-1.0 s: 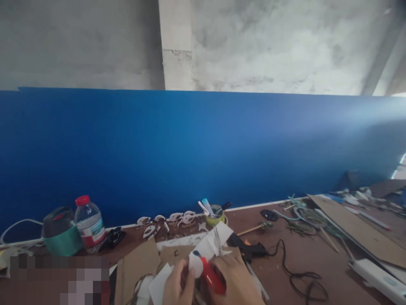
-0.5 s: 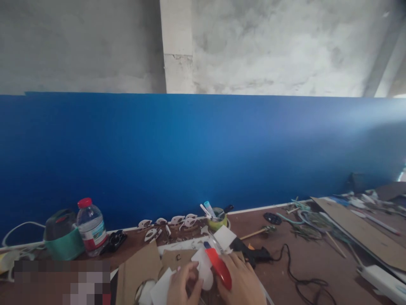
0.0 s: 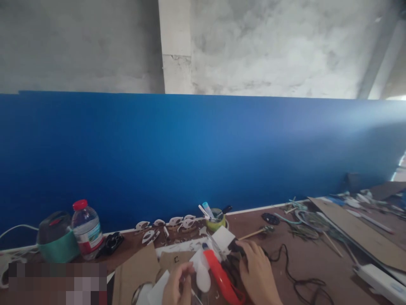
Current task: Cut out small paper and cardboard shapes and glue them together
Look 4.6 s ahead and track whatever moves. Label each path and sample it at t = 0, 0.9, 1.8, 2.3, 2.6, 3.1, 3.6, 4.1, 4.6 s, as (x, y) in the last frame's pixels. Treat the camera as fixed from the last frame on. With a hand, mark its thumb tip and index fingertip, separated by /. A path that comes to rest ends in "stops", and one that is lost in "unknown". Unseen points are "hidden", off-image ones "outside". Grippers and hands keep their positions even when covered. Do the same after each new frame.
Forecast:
left hand: (188, 272)/(191, 266) (194, 290)/(196, 296) (188, 279)/(191, 284) (189, 273)/(190, 276) (186, 274)/(192, 269) (185, 274)/(192, 267) (183, 257)/(186, 250) (170, 250)/(175, 245) (171, 289)/(177, 274)
right hand: (247, 259)/(236, 245) (237, 269)/(230, 263) (226, 267)/(220, 247) (230, 256)/(228, 242) (227, 262)/(223, 247) (226, 262)/(222, 248) (228, 257)/(225, 244) stops

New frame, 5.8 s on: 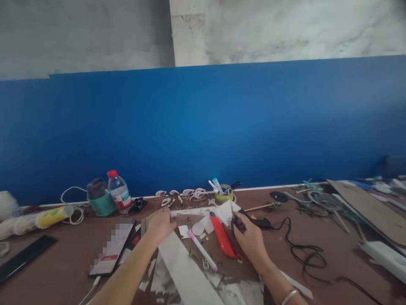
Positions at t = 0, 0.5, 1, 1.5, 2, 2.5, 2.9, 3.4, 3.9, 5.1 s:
black-handled scissors: (235, 220) (234, 220) (235, 221) (241, 215) (249, 214) (247, 216) (243, 220) (241, 220) (240, 222) (240, 215)
notched brown cardboard piece: (146, 225) (148, 222) (146, 225) (168, 198) (227, 214) (219, 215) (216, 215) (214, 217) (213, 217) (204, 213)
left hand: (173, 222)/(171, 216) (170, 224)/(174, 224) (163, 209)/(170, 209) (174, 210)/(189, 200) (207, 244)/(215, 249) (204, 232)/(203, 237) (200, 230)/(200, 234) (198, 234)/(199, 231) (202, 235)/(201, 233) (195, 223)/(196, 228)
right hand: (234, 223)/(231, 214) (233, 223)/(231, 214) (233, 223)/(231, 214) (235, 216)/(234, 209) (240, 216)/(244, 211) (237, 218)/(243, 213) (232, 223)/(235, 214) (230, 225)/(232, 216) (230, 224)/(231, 217) (234, 218)/(232, 213)

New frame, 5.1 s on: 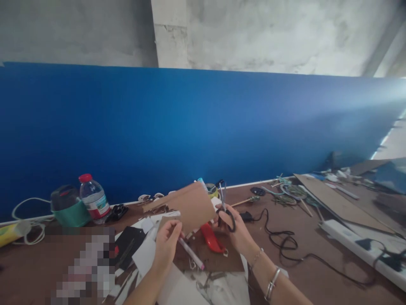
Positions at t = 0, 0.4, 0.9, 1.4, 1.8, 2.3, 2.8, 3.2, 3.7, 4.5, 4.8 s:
black-handled scissors: (224, 209) (213, 223) (215, 222) (213, 223) (213, 222) (213, 222) (216, 221) (217, 221) (218, 221) stops
notched brown cardboard piece: (189, 207) (181, 201) (182, 202) (180, 203) (180, 203) (183, 204) (187, 205) (188, 206) (191, 209) (193, 212) (194, 214)
left hand: (181, 222)/(182, 228) (174, 219)/(176, 227) (175, 220)/(176, 223) (177, 220)/(179, 219) (177, 221)/(179, 221) (179, 222)/(182, 225) (182, 224)/(184, 223) (183, 224)/(185, 227) (185, 225)/(186, 229) (186, 228)/(187, 231) (188, 229)/(189, 237)
right hand: (219, 213)/(217, 209) (206, 230)/(206, 224) (207, 228)/(206, 224) (206, 228)/(207, 229) (206, 228)/(207, 230) (206, 226)/(208, 230) (208, 226)/(205, 223) (210, 226)/(208, 225) (211, 225)/(207, 224) (214, 230)/(208, 222) (216, 228)/(208, 218)

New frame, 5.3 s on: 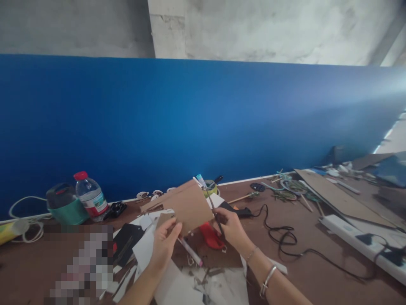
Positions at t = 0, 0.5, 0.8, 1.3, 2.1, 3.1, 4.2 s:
notched brown cardboard piece: (188, 205) (178, 199) stops
right hand: (211, 223)/(207, 216) (204, 228)/(202, 221) (204, 229)/(201, 221) (204, 228)/(202, 222) (205, 228)/(203, 224) stops

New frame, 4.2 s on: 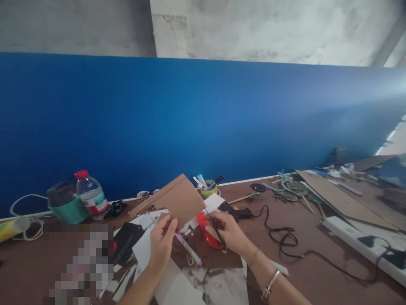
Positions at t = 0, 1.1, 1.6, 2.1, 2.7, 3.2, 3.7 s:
notched brown cardboard piece: (180, 198) (182, 200) (187, 204) (188, 205) (189, 206) (190, 208) (171, 197)
left hand: (177, 219)/(178, 218) (179, 220)/(179, 229) (182, 223)/(183, 228) (182, 224)/(182, 229) (183, 225)/(183, 231) (185, 225)/(185, 230) (165, 216)/(164, 209)
right hand: (206, 228)/(204, 224) (208, 225)/(206, 227) (208, 224)/(205, 222) (209, 223)/(207, 223) (210, 224)/(207, 208) (210, 225)/(206, 212) (207, 234)/(206, 226)

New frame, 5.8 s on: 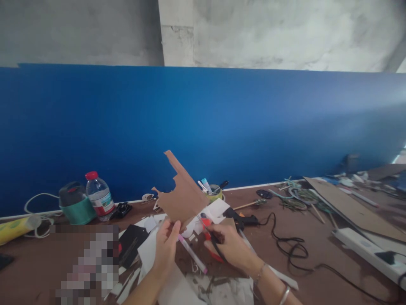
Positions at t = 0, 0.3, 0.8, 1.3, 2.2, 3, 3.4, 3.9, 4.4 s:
black-handled scissors: (211, 234) (212, 236) (211, 236) (211, 236) (211, 232) (215, 232) (220, 224) (226, 217) (225, 217)
notched brown cardboard piece: (182, 197) (190, 200) (190, 200) (189, 201) (179, 197) (183, 201) (180, 201) (198, 214) (192, 206)
left hand: (179, 221)/(181, 216) (185, 223)/(187, 223) (186, 224)/(187, 224) (186, 223)/(188, 222) (183, 220)/(182, 217) (179, 220)/(178, 226) (177, 218)/(178, 217) (184, 224)/(187, 224) (184, 223)/(184, 213)
right hand: (207, 245)/(203, 241) (206, 246)/(202, 241) (206, 246)/(202, 242) (206, 243)/(205, 247) (209, 243)/(206, 241) (210, 236)/(207, 235) (213, 226)/(211, 222) (219, 218)/(220, 223) (217, 218)/(216, 217)

